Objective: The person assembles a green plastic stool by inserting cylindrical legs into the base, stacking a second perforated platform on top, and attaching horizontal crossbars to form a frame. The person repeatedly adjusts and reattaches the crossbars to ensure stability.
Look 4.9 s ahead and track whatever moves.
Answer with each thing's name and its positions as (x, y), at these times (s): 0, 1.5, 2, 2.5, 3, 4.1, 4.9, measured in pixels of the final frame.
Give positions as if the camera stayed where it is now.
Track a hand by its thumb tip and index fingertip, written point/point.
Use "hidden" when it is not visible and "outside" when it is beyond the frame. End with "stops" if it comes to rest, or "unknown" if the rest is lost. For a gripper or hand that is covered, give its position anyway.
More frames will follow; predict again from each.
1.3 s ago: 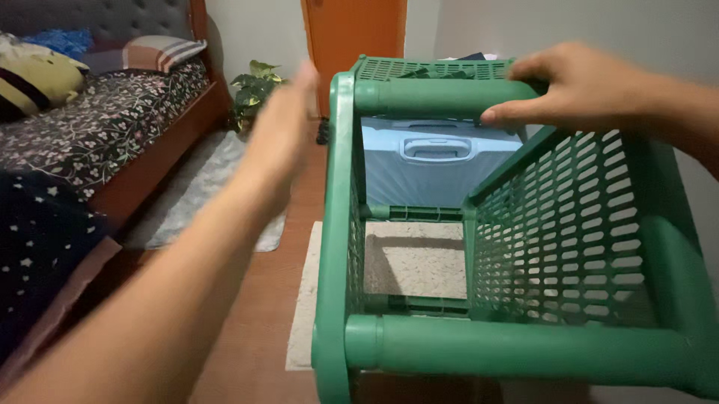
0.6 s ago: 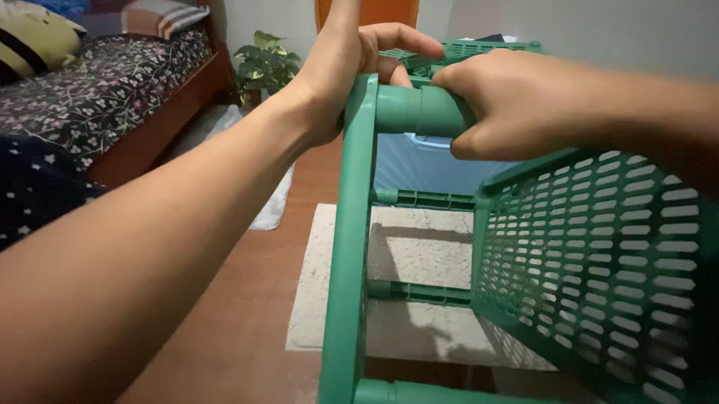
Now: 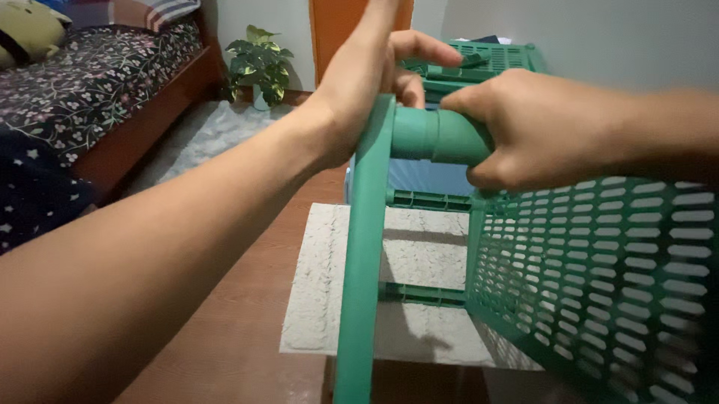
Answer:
green two-tier plastic rack: (477, 264) (484, 250) (459, 203) (454, 208) (443, 220) (445, 231) (439, 213)
left hand: outside/(451, 60) (360, 81)/(383, 84) (263, 188)/(251, 213) (241, 199)/(261, 203) (338, 178)/(350, 172) (295, 163)/(291, 188) (296, 177)/(285, 197)
right hand: (484, 181)/(470, 155) (493, 90)/(502, 48) (541, 44)/(544, 48) (556, 77)/(553, 78) (619, 148)/(606, 162) (612, 252)/(620, 259) (602, 218)/(610, 214)

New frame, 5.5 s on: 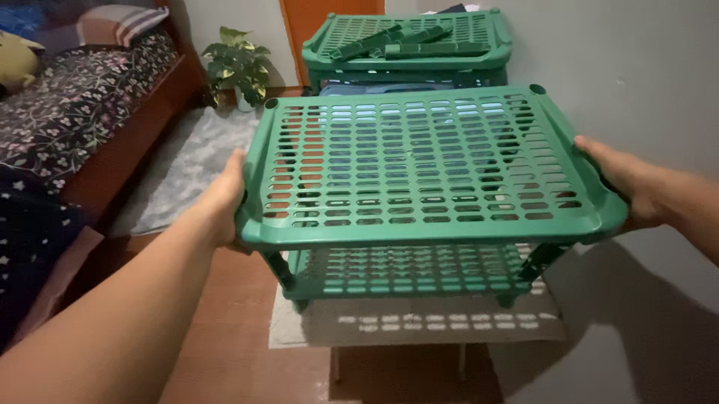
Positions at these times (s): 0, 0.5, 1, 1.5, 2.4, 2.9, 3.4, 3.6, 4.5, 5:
green two-tier plastic rack: (416, 200) (413, 207) (415, 209) (403, 210) (430, 185) (424, 161) (425, 178) (433, 194) (442, 211) (434, 207)
left hand: (238, 150)/(274, 181) (240, 166)/(275, 189) (243, 170)/(270, 198) (236, 174)/(261, 201) (194, 143)/(208, 161) (269, 1)/(264, 2) (334, 135)/(326, 84) (355, 205)/(345, 171) (350, 146)/(321, 108) (266, 126)/(349, 148)
right hand: (582, 143)/(560, 184) (554, 178)/(563, 206) (564, 176)/(575, 206) (558, 180)/(570, 212) outside/(606, 31) outside outside/(366, 25) (324, 108)/(362, 133) (404, 205)/(382, 171) (402, 280)/(413, 251)

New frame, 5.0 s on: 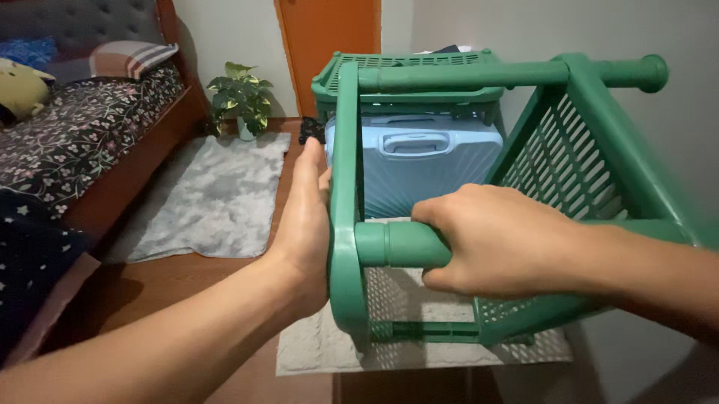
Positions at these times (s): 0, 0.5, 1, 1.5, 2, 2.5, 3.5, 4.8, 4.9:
green two-tier plastic rack: (461, 213) (471, 214) (475, 212) (479, 206) (481, 209) (484, 203) (459, 191) (470, 236) (470, 240)
left hand: (313, 140)/(378, 162) (317, 149)/(362, 180) (114, 126)/(142, 149) (322, 151)/(375, 168) (157, 93)/(159, 79) (354, 144)/(391, 174) (407, 173)/(386, 162) (386, 181)/(349, 114) (386, 190)/(346, 121)
right hand: (434, 279)/(441, 253) (469, 274)/(459, 255) (477, 268)/(470, 253) (469, 274)/(452, 249) (466, 274)/(455, 253) (456, 300)/(445, 269) (461, 273)/(445, 247) (439, 125)/(424, 72) (440, 135)/(426, 83)

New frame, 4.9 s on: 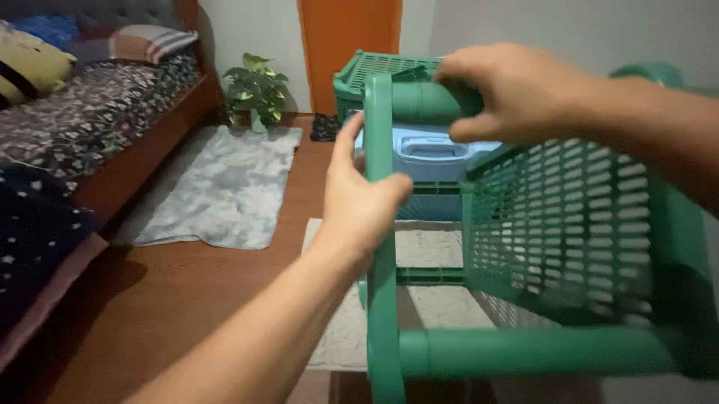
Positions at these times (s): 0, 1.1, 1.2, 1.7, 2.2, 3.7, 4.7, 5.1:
green two-tier plastic rack: (483, 241) (484, 277) (482, 275) (469, 263) (462, 248) (484, 277) (485, 272) (482, 269)
left hand: (405, 185)/(368, 116) (411, 82)/(449, 128) (417, 80)/(452, 129) (362, 56)/(414, 53) (376, 52)/(404, 60) (361, 57)/(394, 89) (369, 34)/(428, 120) (357, 29)/(425, 98)
right hand: (459, 136)/(448, 84) (500, 218)/(490, 194) (500, 221)/(490, 195) (499, 226)/(474, 184) (498, 226)/(474, 198) (471, 222)/(463, 195) (460, 202)/(470, 162) (458, 195)/(476, 173)

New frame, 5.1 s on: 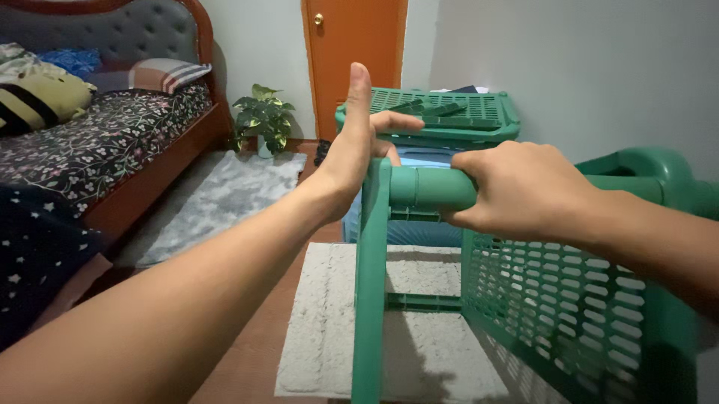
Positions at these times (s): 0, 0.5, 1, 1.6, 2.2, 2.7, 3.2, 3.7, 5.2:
green two-tier plastic rack: (472, 294) (469, 301) (473, 299) (475, 297) (477, 289) (456, 265) (456, 261) (446, 267) (447, 280)
left hand: (351, 68)/(418, 128) (385, 92)/(419, 131) (396, 104)/(424, 134) (389, 95)/(413, 123) (514, 177)/(488, 141) (518, 180)/(503, 155) (507, 174)/(501, 152) (500, 170)/(491, 148) (364, 176)/(362, 192)
right hand: (449, 221)/(467, 200) (471, 234)/(458, 203) (489, 245)/(481, 224) (501, 190)/(507, 148) (679, 131)/(678, 157) (677, 37)/(638, 112) (699, 15)/(664, 115) (636, 99)/(630, 93) (599, 130)/(594, 151)

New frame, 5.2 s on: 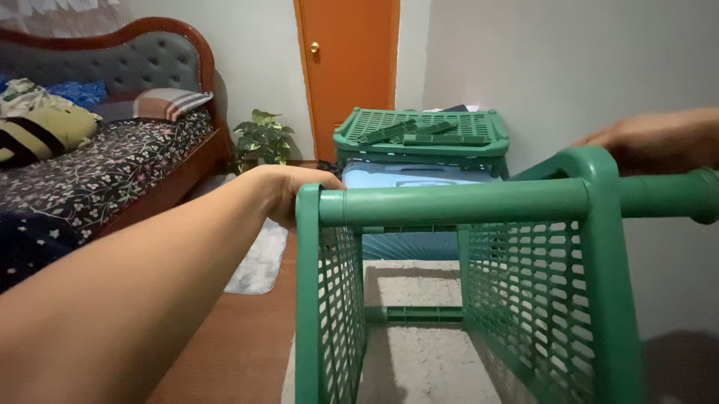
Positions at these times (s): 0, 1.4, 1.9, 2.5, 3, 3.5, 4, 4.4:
green two-tier plastic rack: (433, 297) (427, 265) (429, 261) (426, 279) (435, 261) (459, 264) stops
left hand: (349, 200)/(347, 215) (326, 299)/(325, 267) (351, 309)/(331, 286) (323, 204)/(305, 162) (334, 164)/(332, 122) (376, 208)/(368, 165) (383, 237)/(372, 183) (387, 266)/(374, 199)
right hand: (565, 150)/(566, 169) (529, 154)/(530, 146) (536, 214)/(538, 198) (543, 226)/(555, 231) (560, 218)/(575, 225) (595, 264)/(613, 268) (592, 181)/(616, 182) (428, 261)/(418, 204)

